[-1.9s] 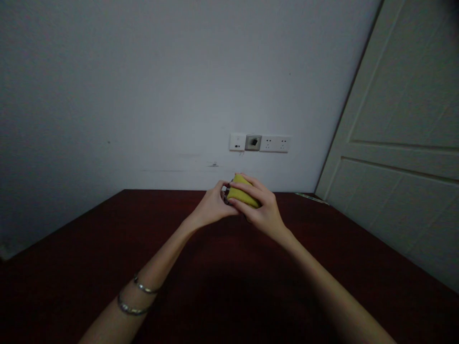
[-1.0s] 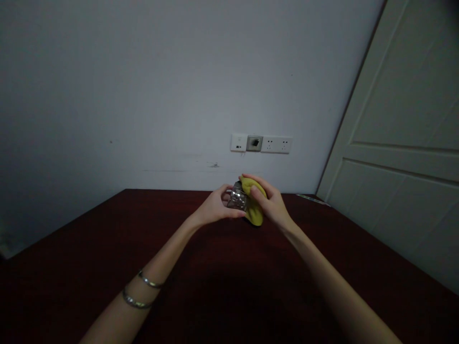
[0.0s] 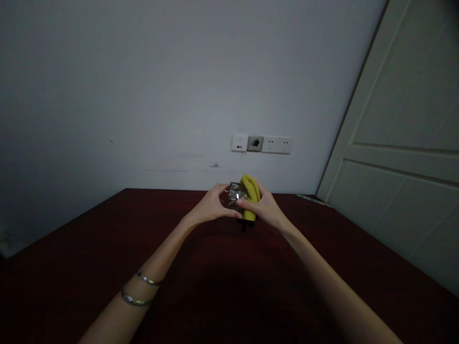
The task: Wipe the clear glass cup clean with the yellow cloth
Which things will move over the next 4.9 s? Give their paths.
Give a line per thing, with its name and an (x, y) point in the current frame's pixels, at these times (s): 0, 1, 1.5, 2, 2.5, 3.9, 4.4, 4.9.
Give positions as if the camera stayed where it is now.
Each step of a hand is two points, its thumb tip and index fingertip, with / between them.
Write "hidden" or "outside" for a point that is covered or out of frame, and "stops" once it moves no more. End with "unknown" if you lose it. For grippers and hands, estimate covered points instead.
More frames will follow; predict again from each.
clear glass cup: (237, 196) (234, 197) (234, 199) (236, 202) (236, 200) (227, 194) (232, 193) (233, 192)
left hand: (242, 218)/(238, 189) (243, 217)/(239, 181) (239, 215)/(240, 183) (241, 220)/(239, 187) (246, 216)/(240, 189) (241, 211)/(238, 186) (242, 207)/(241, 189) (245, 208)/(242, 188)
right hand: (237, 201)/(242, 178) (244, 191)/(241, 180) (241, 192)/(240, 180) (244, 189)/(239, 180) (245, 188)/(241, 179) (234, 202)/(232, 184) (239, 198)/(240, 179) (242, 192)/(243, 176)

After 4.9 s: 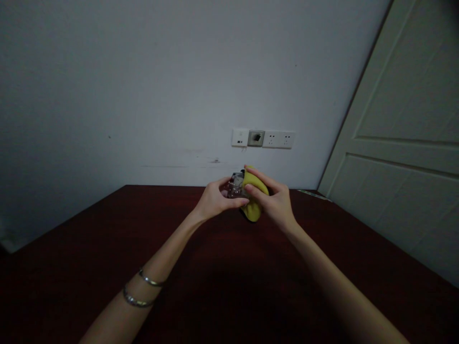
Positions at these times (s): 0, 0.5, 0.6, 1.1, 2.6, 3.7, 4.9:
yellow cloth: (255, 194) (251, 191) (250, 192) (254, 194) (244, 191) (250, 191) (247, 193)
left hand: (249, 203)/(245, 182) (246, 193)/(245, 189) (245, 194)/(244, 190) (240, 223)/(236, 172) (245, 212)/(243, 192) (249, 211)/(243, 187) (249, 211)/(245, 188)
right hand: (246, 187)/(246, 170) (236, 207)/(246, 167) (233, 214)/(246, 169) (236, 202)/(248, 169) (236, 201)/(232, 185) (239, 190)/(237, 177) (236, 197)/(235, 182)

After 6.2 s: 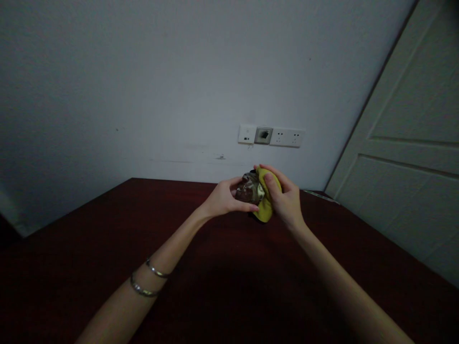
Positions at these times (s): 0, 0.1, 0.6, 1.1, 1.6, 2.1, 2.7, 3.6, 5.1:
yellow cloth: (267, 194) (266, 194) (265, 194) (264, 190) (263, 192) (260, 194) (260, 185) (262, 195) (265, 194)
left hand: (259, 212)/(258, 183) (259, 209)/(258, 182) (260, 206)/(258, 188) (257, 198)/(256, 195) (253, 218)/(254, 179) (256, 212)/(250, 185) (256, 208)/(252, 182) (256, 210)/(249, 177) (255, 214)/(251, 175)
right hand: (265, 175)/(259, 167) (261, 179)/(258, 168) (268, 175)/(259, 167) (243, 208)/(259, 165) (248, 193)/(255, 169) (257, 184)/(254, 170) (251, 190)/(248, 175) (258, 181)/(253, 168) (259, 178)/(254, 167)

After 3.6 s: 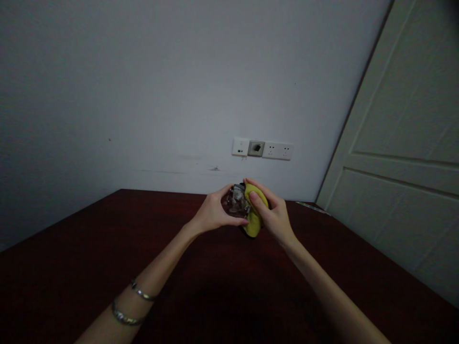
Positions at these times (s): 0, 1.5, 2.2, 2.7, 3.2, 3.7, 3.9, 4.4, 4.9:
yellow cloth: (255, 208) (257, 207) (252, 199) (249, 199) (247, 197) (248, 199) (255, 202) (254, 201) (259, 207)
left hand: (249, 223)/(241, 190) (248, 227)/(244, 188) (249, 220)/(247, 193) (245, 215)/(243, 193) (245, 218)/(241, 195) (246, 221)/(244, 197) (250, 225)/(245, 198) (251, 224)/(245, 192) (252, 226)/(251, 193)
right hand: (250, 194)/(245, 181) (251, 191)/(247, 180) (244, 208)/(241, 188) (240, 205)/(237, 186) (240, 207)/(236, 189) (240, 208)/(234, 188) (245, 199)/(242, 181) (246, 201)/(243, 182) (260, 192)/(250, 179)

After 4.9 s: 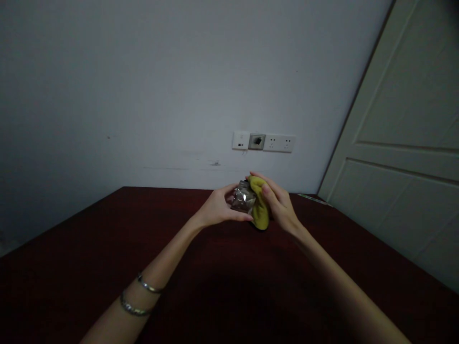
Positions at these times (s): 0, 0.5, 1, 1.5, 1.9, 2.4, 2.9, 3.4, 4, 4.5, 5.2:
clear glass cup: (242, 198) (242, 195) (246, 195) (239, 199) (244, 203) (243, 199) (245, 200) (241, 201) (242, 200) (241, 200) (232, 197)
yellow cloth: (260, 202) (256, 197) (260, 198) (256, 203) (258, 202) (257, 203) (259, 203) (256, 199) (258, 204) (257, 203) (248, 196)
left hand: (253, 221)/(252, 188) (254, 207)/(251, 203) (246, 219)/(236, 176) (252, 220)/(243, 186) (251, 222)/(248, 185) (252, 217)/(245, 183) (251, 218)/(248, 182) (250, 219)/(246, 188) (255, 217)/(249, 192) (253, 217)/(250, 193) (249, 214)/(245, 191)
right hand: (261, 187)/(251, 174) (241, 218)/(248, 175) (246, 197)/(251, 175) (249, 188)/(244, 180) (251, 188)/(245, 181) (253, 184)/(247, 177) (251, 184)/(246, 179) (246, 192)/(242, 181) (251, 186)/(247, 178) (251, 188)/(247, 178) (237, 207)/(233, 192)

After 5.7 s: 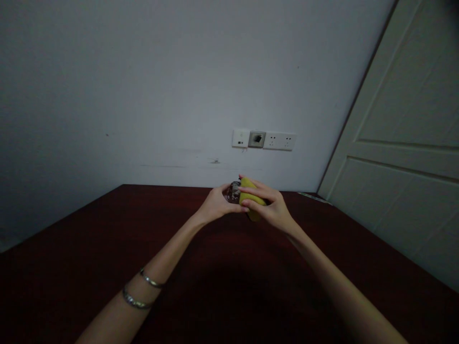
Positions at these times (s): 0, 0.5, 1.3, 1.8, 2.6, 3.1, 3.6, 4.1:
clear glass cup: (233, 193) (237, 194) (245, 191) (247, 184) (243, 192) (241, 192) stops
yellow cloth: (251, 196) (255, 200) (259, 195) (264, 190) (259, 197) (260, 198) (260, 198) (254, 195)
left hand: (249, 210)/(245, 189) (250, 208)/(248, 194) (245, 224)/(241, 168) (249, 214)/(253, 169) (253, 219)/(248, 177) (249, 216)/(247, 174) (247, 215)/(250, 174) (243, 212)/(245, 175)
right hand: (243, 204)/(239, 189) (245, 213)/(244, 179) (243, 195)/(254, 169) (244, 193)/(258, 160) (259, 177)/(251, 168) (258, 178)/(251, 169) (255, 185)/(252, 172) (247, 190)/(246, 174)

